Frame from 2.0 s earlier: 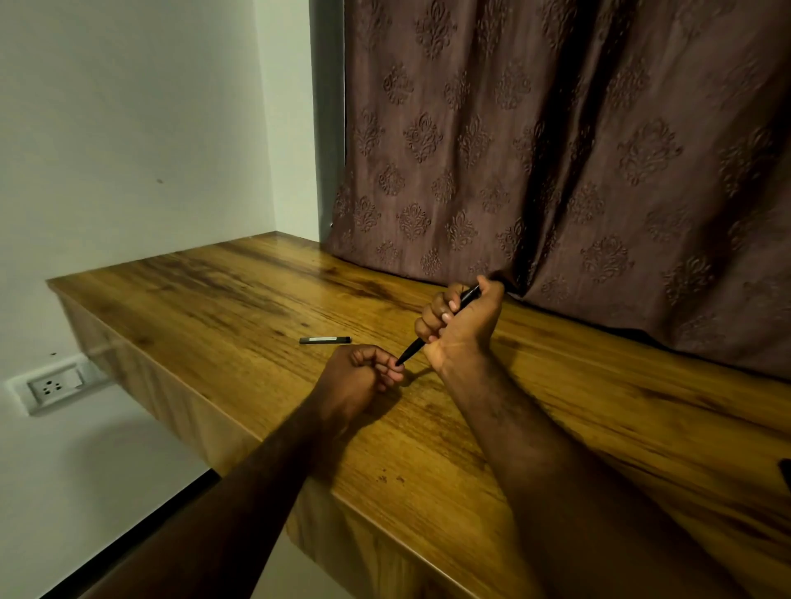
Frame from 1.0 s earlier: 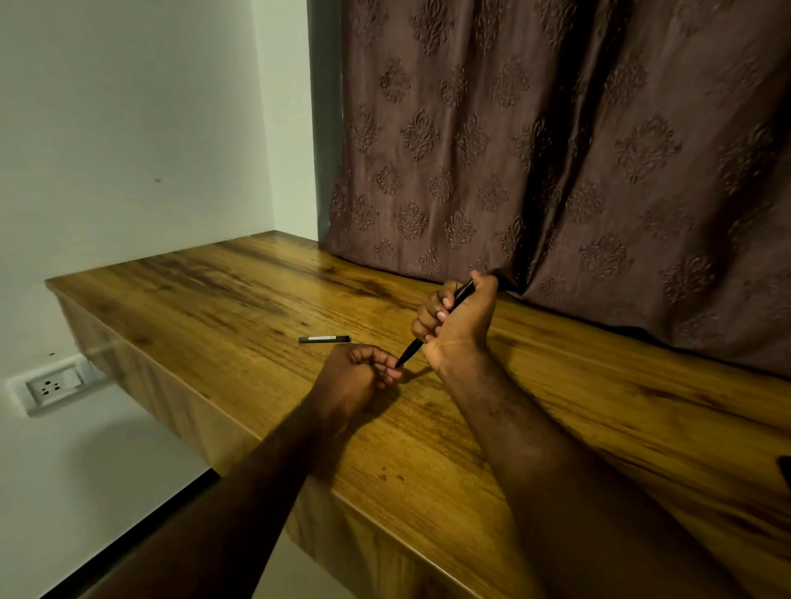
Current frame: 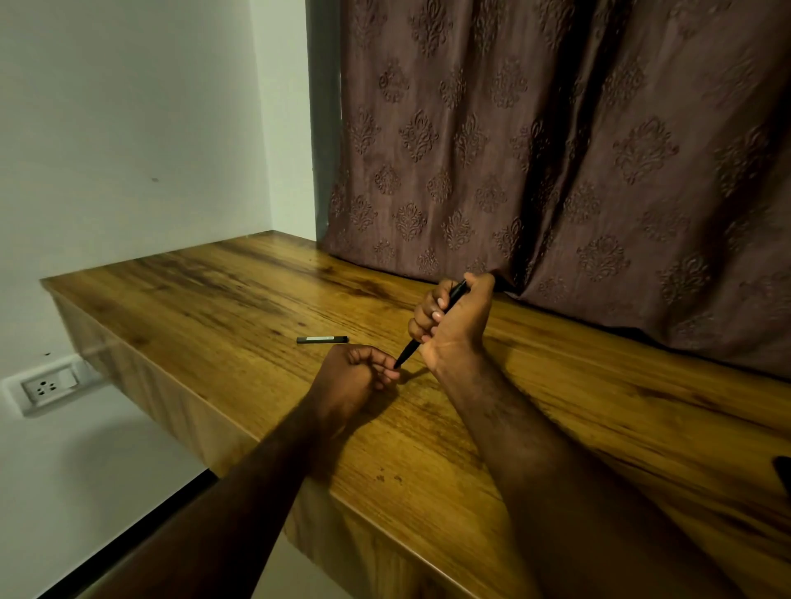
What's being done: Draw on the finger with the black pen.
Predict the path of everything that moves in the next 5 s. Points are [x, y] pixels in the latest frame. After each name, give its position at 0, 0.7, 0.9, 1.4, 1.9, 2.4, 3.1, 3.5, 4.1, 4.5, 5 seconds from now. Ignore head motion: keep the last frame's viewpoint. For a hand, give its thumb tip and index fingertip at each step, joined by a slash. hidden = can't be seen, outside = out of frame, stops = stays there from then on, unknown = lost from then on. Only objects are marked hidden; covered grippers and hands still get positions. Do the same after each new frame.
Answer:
black pen: [433, 324] [430, 325] [431, 325] [434, 324] [426, 322] [421, 319] stops
left hand: [376, 376]/[396, 371] [376, 379]/[396, 375] [380, 376]/[399, 375] [376, 375]/[394, 373] [374, 376]/[394, 372] [378, 378]/[398, 370] [372, 378]/[394, 372] [376, 372]/[395, 367] [365, 321]/[396, 369] [345, 312]/[397, 369] [350, 313]/[396, 368]
right hand: [462, 274]/[444, 303] [460, 276]/[443, 304] [460, 276]/[443, 304] [466, 275]/[449, 303] [449, 268]/[436, 299] [441, 261]/[429, 293] [431, 262]/[421, 294] [438, 265]/[428, 295] [439, 263]/[425, 294] [441, 264]/[426, 294] [435, 261]/[422, 293]

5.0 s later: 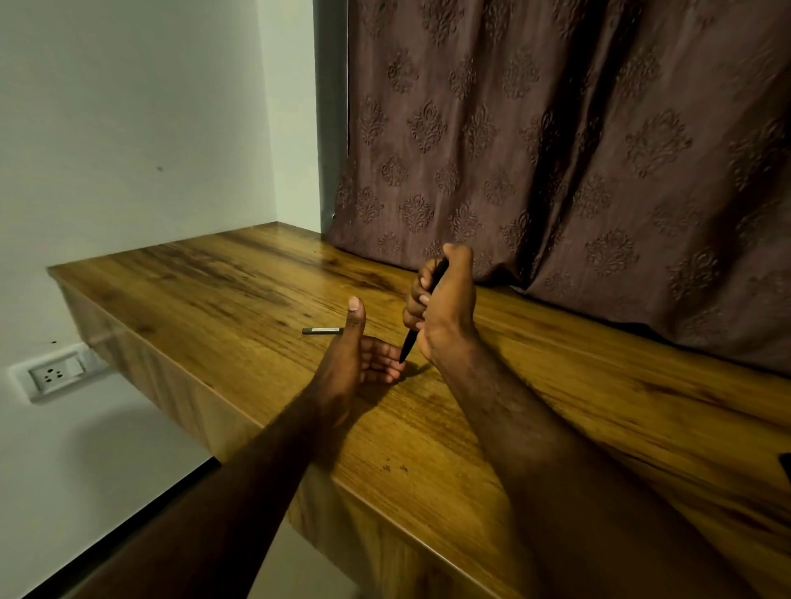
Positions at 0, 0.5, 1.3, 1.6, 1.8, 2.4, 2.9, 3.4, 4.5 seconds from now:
black pen: [424, 309] [423, 312] [421, 314] [423, 311] [423, 312] [415, 293] [410, 288] [407, 288] [403, 294]
right hand: [444, 252]/[430, 285] [442, 256]/[432, 286] [440, 256]/[430, 284] [444, 253]/[430, 283] [447, 251]/[429, 281] [424, 254]/[433, 225] [406, 272]/[431, 224] [405, 273]/[423, 224] [393, 274]/[410, 222]

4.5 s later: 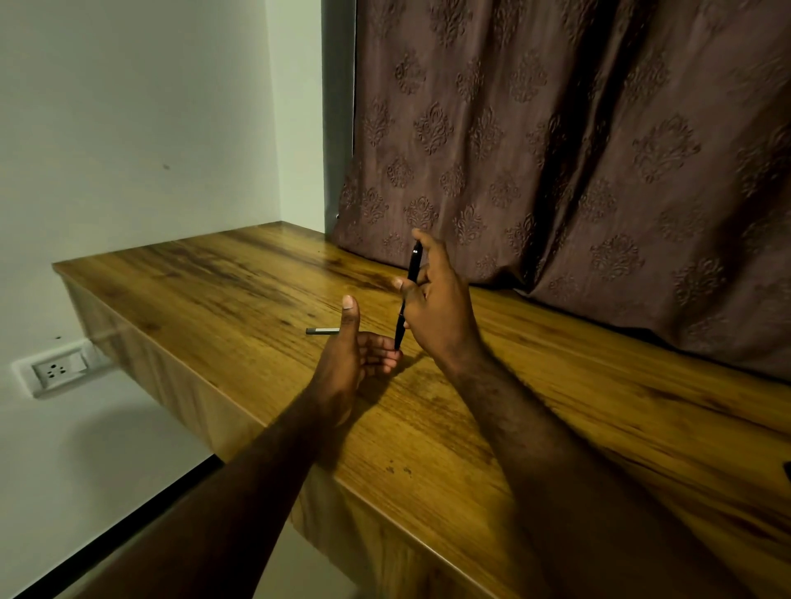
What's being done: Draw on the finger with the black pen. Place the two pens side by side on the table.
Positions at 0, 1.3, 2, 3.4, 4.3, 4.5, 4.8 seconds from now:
black pen: [408, 295] [430, 307] [441, 302] [439, 290] [419, 299] [411, 300] [365, 316]
left hand: [351, 301]/[398, 351] [352, 301]/[400, 352] [352, 303]/[402, 350] [355, 303]/[398, 348] [353, 303]/[392, 342] [356, 315]/[372, 338] [310, 318]/[319, 331]
right hand: [399, 276]/[416, 223] [433, 289]/[459, 267] [444, 286]/[472, 260] [439, 273]/[468, 238] [422, 281]/[446, 250] [435, 282]/[447, 259] [398, 310]/[404, 306]

